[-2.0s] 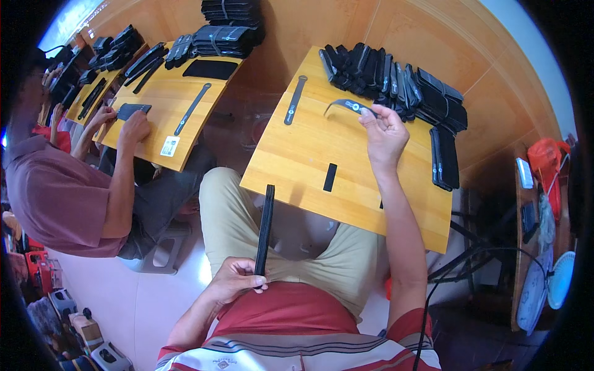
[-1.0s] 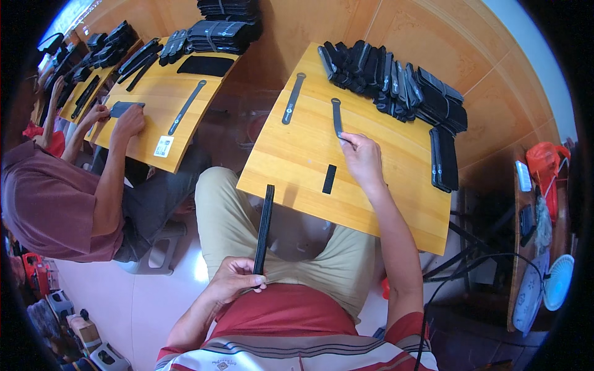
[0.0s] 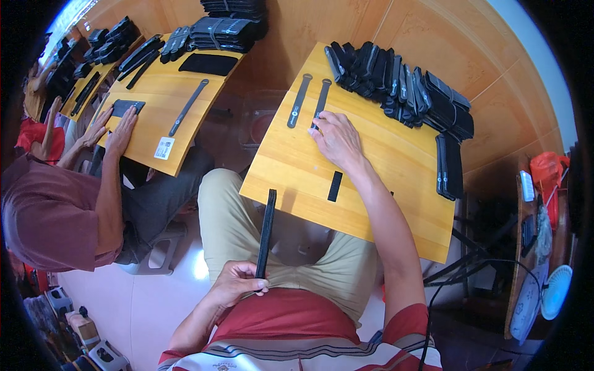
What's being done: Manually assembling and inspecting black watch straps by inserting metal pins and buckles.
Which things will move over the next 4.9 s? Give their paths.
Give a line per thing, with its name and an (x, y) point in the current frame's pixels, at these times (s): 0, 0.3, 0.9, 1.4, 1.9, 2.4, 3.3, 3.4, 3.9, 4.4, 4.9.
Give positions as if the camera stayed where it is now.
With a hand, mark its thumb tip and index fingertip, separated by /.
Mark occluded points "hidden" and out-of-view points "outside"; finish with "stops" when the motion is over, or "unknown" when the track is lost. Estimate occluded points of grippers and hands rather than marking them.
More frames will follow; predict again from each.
bundle of black straps: (265, 239) (267, 237) (255, 218) (254, 216) (263, 224) (268, 227) (269, 227) (269, 227) (270, 227) (269, 226) (263, 224)
dark strap with logo: (321, 103) (317, 102) (315, 126) stops
left hand: (264, 283)/(265, 277) (266, 281)/(267, 276) (277, 266)/(279, 253) (294, 266)/(294, 252) (294, 272)/(298, 254) (293, 271)/(299, 255) (293, 271)/(299, 256) (293, 271)/(299, 255) (293, 271)/(300, 255) (292, 270)/(297, 258) (293, 269)/(293, 259)
right hand: (313, 131)/(319, 122) (312, 129)/(316, 119) (289, 269)/(291, 246) (294, 272)/(294, 254) (298, 275)/(299, 257) (301, 276)/(302, 258) (300, 278)/(301, 259) (300, 277)/(302, 258) (301, 276)/(303, 259) (299, 277)/(300, 260) (304, 270)/(298, 261)

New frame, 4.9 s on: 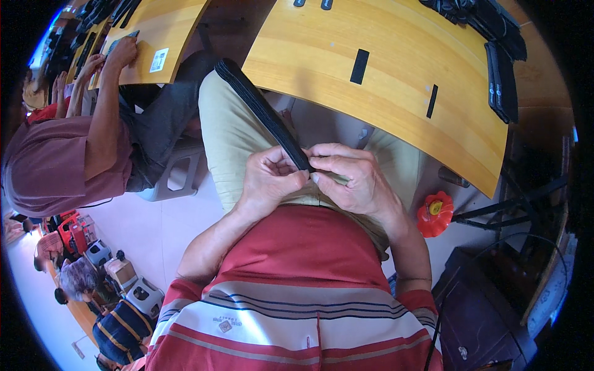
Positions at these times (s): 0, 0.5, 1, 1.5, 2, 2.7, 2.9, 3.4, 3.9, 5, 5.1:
bundle of black straps: (266, 114) (272, 117) (276, 118) (270, 117) (268, 120) (271, 128) (271, 124) (294, 138) (267, 149) (266, 159) (261, 159)
dark strap with logo: hidden hidden hidden hidden hidden hidden hidden (322, 178) (296, 207) (469, 60) (495, 18)
left hand: (307, 173)/(306, 160) (307, 180)/(306, 168) (309, 180)/(305, 172) (309, 179)/(308, 167) (307, 174)/(304, 163) (302, 181)/(308, 169) (301, 180)/(306, 173) (304, 215)/(307, 210) (306, 213)/(312, 199) (272, 208)/(276, 201) (269, 207)/(272, 199)
right hand: (320, 174)/(312, 161) (320, 178)/(310, 171) (318, 178)/(312, 172) (321, 180)/(315, 171) (313, 182)/(316, 172) (313, 182)/(315, 176) (307, 188)/(315, 181) (343, 157)/(350, 153) (321, 192)/(326, 184) (532, 73)/(525, 60) (542, 72)/(537, 61)

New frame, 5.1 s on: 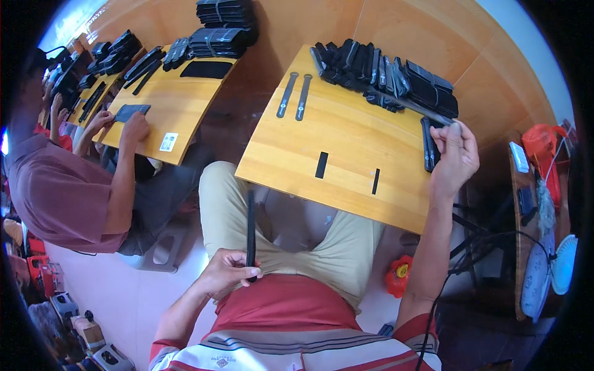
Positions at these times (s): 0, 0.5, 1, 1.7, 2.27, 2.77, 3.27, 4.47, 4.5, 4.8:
bundle of black straps: (251, 235) (251, 230) (250, 226) (254, 224) (254, 222) (255, 218) (248, 197) (253, 205) stops
dark strap with logo: (411, 106) (370, 112) (352, 110) (334, 114) (322, 108) stops
left hand: (257, 271)/(259, 267) (262, 264)/(263, 260) (261, 260)/(262, 255) (265, 256)/(266, 253) (265, 256)/(266, 251) (267, 252)/(273, 244) (272, 230)/(278, 219) (276, 241)/(279, 225) stops
right hand: (451, 127)/(447, 120) (390, 126)/(396, 119) (372, 119)/(375, 114) (336, 141)/(337, 136) (320, 136)/(323, 128) (313, 164)/(315, 153) (283, 247)/(280, 227) (285, 249)/(284, 233) stops

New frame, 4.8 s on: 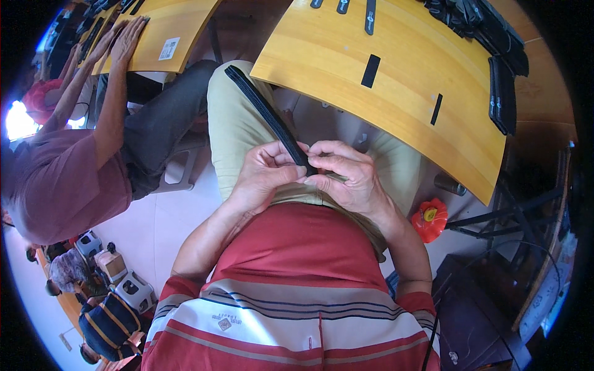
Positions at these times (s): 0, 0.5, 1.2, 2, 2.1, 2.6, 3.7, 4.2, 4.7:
bundle of black straps: (272, 119) (274, 118) (281, 122) (300, 129) (301, 129) (300, 125) (298, 129) (295, 129) (293, 126)
left hand: (300, 171)/(304, 147) (304, 175)/(306, 152) (304, 176)/(306, 159) (310, 177)/(309, 166) (309, 177)/(309, 165) (309, 175)/(307, 163) stops
right hand: (309, 182)/(312, 162) (319, 174)/(315, 162) (314, 175)/(313, 174) (315, 175)/(315, 173) (314, 176)/(313, 172) (313, 177)/(310, 169) (311, 178)/(309, 173) stops

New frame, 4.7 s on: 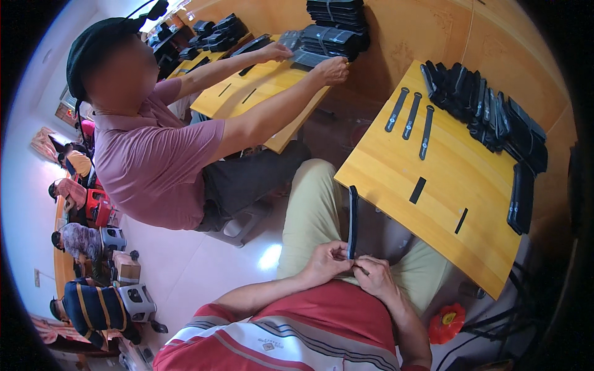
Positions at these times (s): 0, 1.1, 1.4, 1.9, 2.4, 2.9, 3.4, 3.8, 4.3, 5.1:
bundle of black straps: (353, 223) (354, 226) (353, 224) (350, 222) (345, 222) (339, 221) (337, 220) (336, 224) (331, 224) (329, 228)
left hand: (351, 262)/(354, 252) (351, 265)/(355, 257) (351, 263)/(355, 254) (351, 263)/(356, 254) (349, 264)/(353, 253) (345, 264)/(350, 251) (346, 262)/(350, 249) (344, 265)/(349, 253) (343, 263)/(349, 250) (340, 273)/(346, 264)
right hand: (357, 267)/(356, 264) (356, 271)/(355, 268) (356, 267)/(356, 265) (355, 265)/(357, 264) (356, 265)/(355, 261) (352, 267)/(351, 261) (354, 265)/(354, 261) (352, 267)/(356, 268) (351, 264)/(351, 260) (345, 267)/(344, 258)

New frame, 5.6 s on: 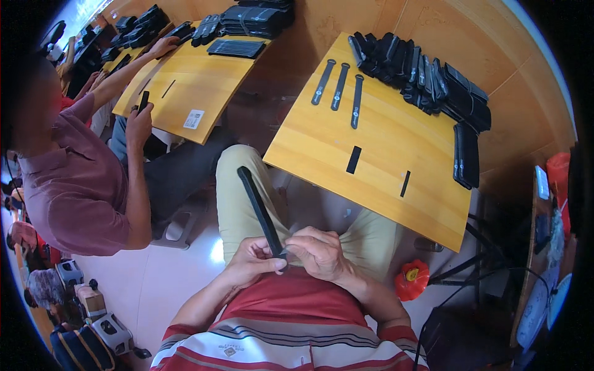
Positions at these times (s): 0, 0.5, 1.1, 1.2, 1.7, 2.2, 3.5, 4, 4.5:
bundle of black straps: (262, 213) (287, 239) (273, 221) (273, 220) (274, 219) (277, 217) (277, 191) stops
dark strap with logo: hidden (416, 119) (426, 110) (422, 106) (408, 115) (386, 120) (378, 112) stops
left hand: (284, 262)/(287, 254) (281, 292)/(283, 284) (279, 275)/(282, 264) (279, 275)/(281, 264) (279, 273)/(282, 263) (282, 271)/(284, 261) (299, 242)/(300, 231) (298, 239)/(303, 227) (297, 239)/(304, 225)
right hand: (294, 243)/(293, 239) (451, 100)/(446, 96) (441, 120)/(445, 116) (442, 120)/(446, 117) (432, 133)/(436, 131) (392, 149)/(391, 147) (303, 248)/(305, 228) stops

